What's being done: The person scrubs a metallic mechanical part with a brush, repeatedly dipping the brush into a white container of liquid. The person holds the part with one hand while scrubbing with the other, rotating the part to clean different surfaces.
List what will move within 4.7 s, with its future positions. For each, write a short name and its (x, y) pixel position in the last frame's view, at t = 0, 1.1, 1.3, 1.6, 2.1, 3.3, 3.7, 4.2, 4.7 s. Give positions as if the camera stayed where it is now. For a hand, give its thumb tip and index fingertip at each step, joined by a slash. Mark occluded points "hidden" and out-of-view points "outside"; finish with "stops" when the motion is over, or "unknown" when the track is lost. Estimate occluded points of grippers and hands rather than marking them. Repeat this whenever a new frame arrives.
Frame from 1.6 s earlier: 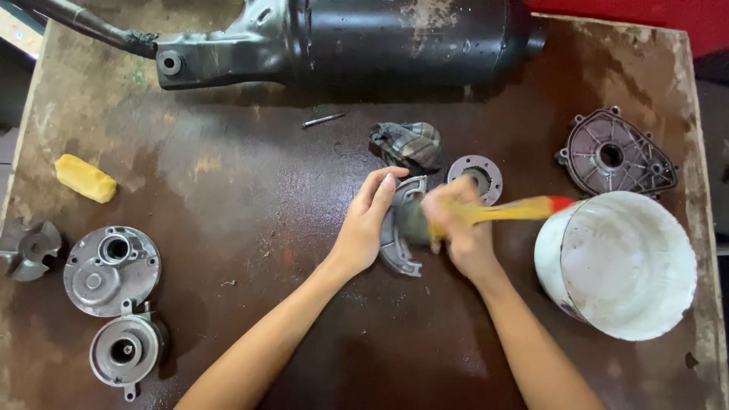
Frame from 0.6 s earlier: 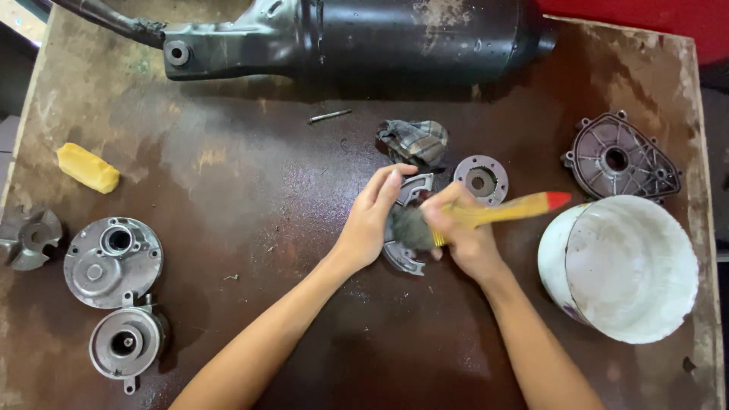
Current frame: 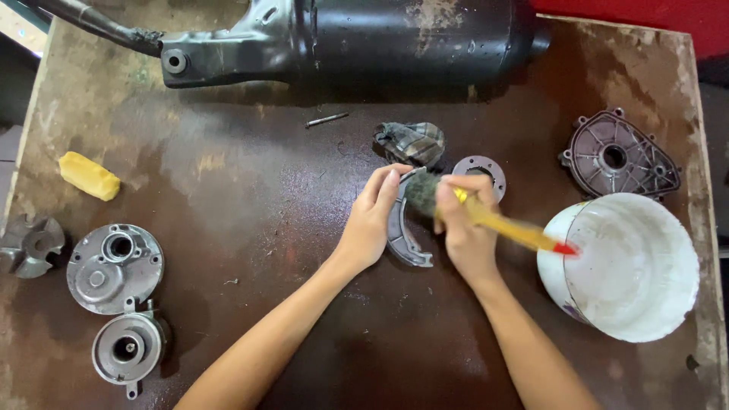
yellow paintbrush with red tip: (486, 219) (471, 237) (485, 216) (476, 228) (483, 222) (480, 211) (475, 233) (480, 226) (487, 217)
right hand: (444, 190)/(446, 186) (417, 218)/(422, 208) (440, 190)/(441, 184) (422, 212)/(435, 204) (435, 198)/(445, 196) (438, 199)/(442, 197) (422, 212)/(433, 209) (434, 201)/(441, 198) (444, 192)/(446, 188)

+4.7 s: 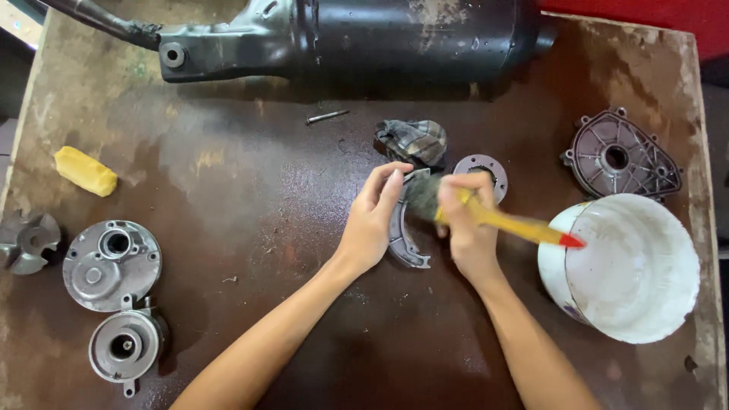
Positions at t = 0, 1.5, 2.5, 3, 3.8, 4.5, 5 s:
yellow paintbrush with red tip: (490, 218) (474, 227) (480, 228) (485, 224) (483, 224) (484, 218) (492, 221)
right hand: (447, 191)/(449, 188) (422, 220)/(423, 220) (426, 213)/(429, 209) (439, 199)/(441, 193) (438, 201)/(436, 198) (439, 195)/(436, 189) (450, 193)/(446, 191)

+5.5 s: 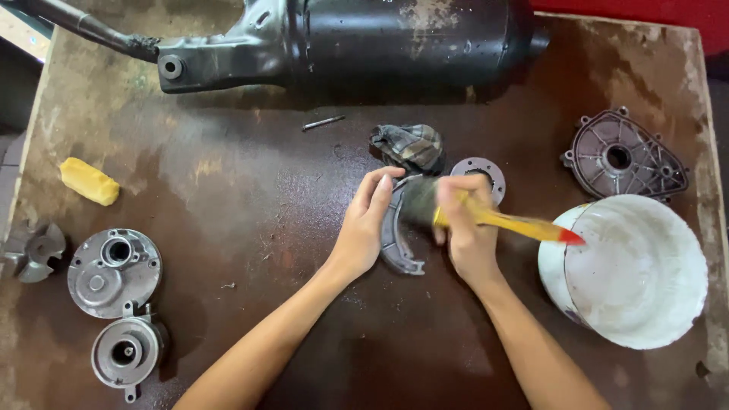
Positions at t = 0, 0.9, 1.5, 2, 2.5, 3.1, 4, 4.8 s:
yellow paintbrush with red tip: (490, 218) (467, 239) (465, 226) (463, 236) (471, 237) (472, 228) (494, 213) (489, 212)
right hand: (448, 191)/(445, 190) (411, 227)/(415, 227) (412, 220)/(412, 221) (406, 227)/(411, 226) (414, 223)/(417, 224) (416, 224)/(418, 227) (454, 186)/(448, 188) (449, 188)/(443, 188)

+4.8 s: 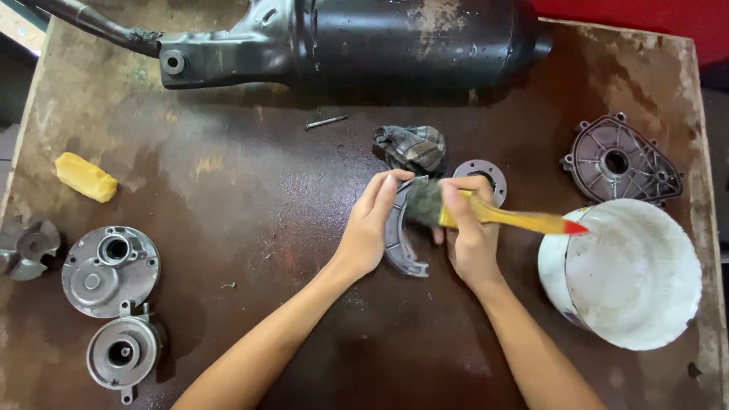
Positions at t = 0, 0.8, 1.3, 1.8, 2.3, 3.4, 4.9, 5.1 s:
yellow paintbrush with red tip: (492, 214) (491, 222) (489, 219) (483, 220) (480, 221) (492, 216) (472, 228) (471, 246)
right hand: (453, 189)/(447, 190) (449, 197)/(448, 194) (443, 197)/(443, 193) (438, 205)/(434, 205) (432, 209)/(428, 213) (455, 190)/(450, 190) (417, 227)/(418, 228) (413, 227)/(418, 227)

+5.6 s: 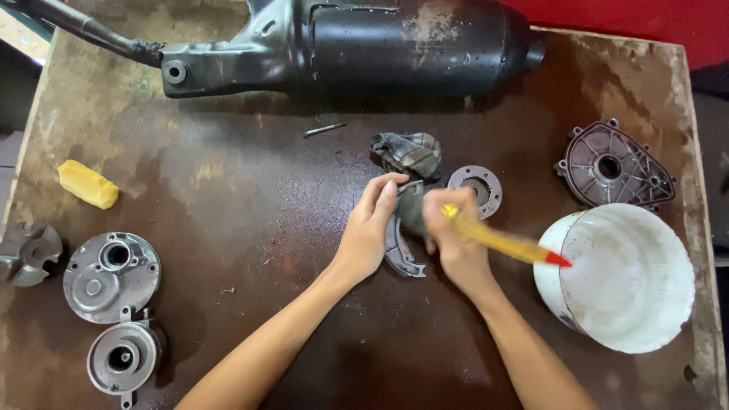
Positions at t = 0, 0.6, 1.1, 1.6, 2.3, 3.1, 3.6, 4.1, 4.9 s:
yellow paintbrush with red tip: (481, 233) (470, 240) (469, 237) (471, 247) (489, 225) (490, 227) (492, 221) stops
left hand: (393, 188)/(405, 181) (382, 183)/(407, 184) (379, 182)/(404, 181) (387, 185)/(404, 181) stops
right hand: (432, 210)/(433, 207) (417, 230)/(415, 230) (420, 226)/(417, 221) (415, 229)/(418, 228) (448, 198)/(443, 195) (450, 199)/(443, 195) (453, 197)/(445, 194) (438, 209)/(426, 212) (447, 197)/(437, 195)

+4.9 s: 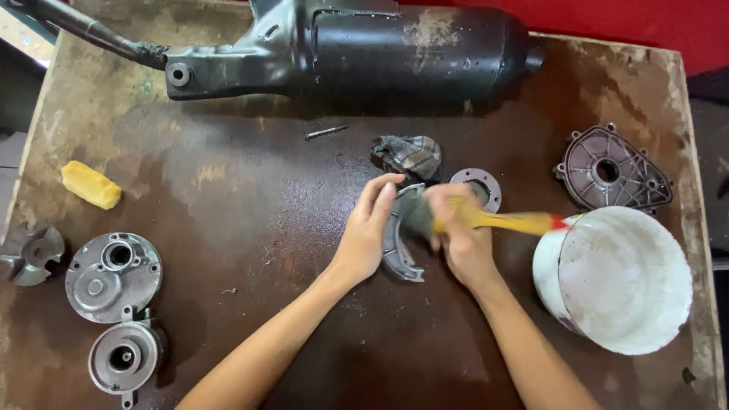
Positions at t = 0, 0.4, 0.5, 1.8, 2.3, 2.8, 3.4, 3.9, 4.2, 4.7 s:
yellow paintbrush with red tip: (483, 220) (469, 231) (475, 222) (471, 224) (469, 225) (469, 228) (484, 222) (488, 227) (480, 228) (482, 233)
right hand: (442, 201)/(433, 198) (425, 213)/(418, 216) (427, 213)/(416, 217) (419, 218)/(411, 219) (417, 217)/(408, 219) (416, 225)/(410, 227) (445, 199)/(436, 198) (443, 206)/(433, 208) (433, 206)/(423, 207) (433, 208)/(425, 204)

